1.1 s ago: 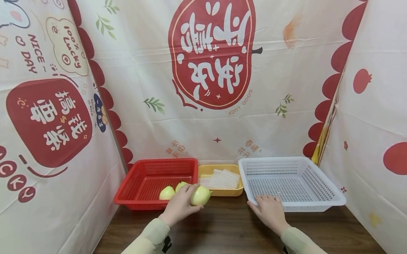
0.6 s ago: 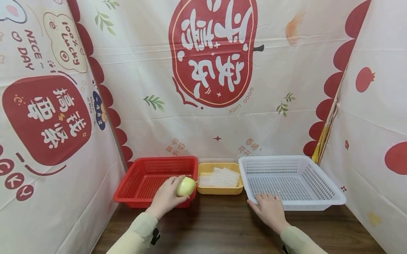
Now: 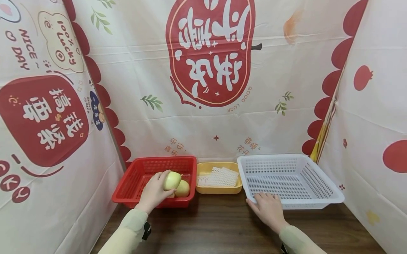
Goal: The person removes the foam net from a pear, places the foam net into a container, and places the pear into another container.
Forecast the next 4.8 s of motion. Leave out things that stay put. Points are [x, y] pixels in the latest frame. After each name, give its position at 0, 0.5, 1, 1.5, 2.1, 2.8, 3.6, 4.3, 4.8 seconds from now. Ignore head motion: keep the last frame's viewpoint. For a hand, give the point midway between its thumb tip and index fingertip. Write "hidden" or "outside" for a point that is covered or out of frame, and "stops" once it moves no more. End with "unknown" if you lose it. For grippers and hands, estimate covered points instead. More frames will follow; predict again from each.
pale yellow pear: [172, 181] [164, 180] [158, 178] [155, 180] [154, 181] [153, 183] [152, 187] [152, 190] [152, 191]
left hand: [179, 181] [173, 179] [165, 177] [162, 179] [161, 181] [159, 183] [159, 186] [159, 190] [159, 192]

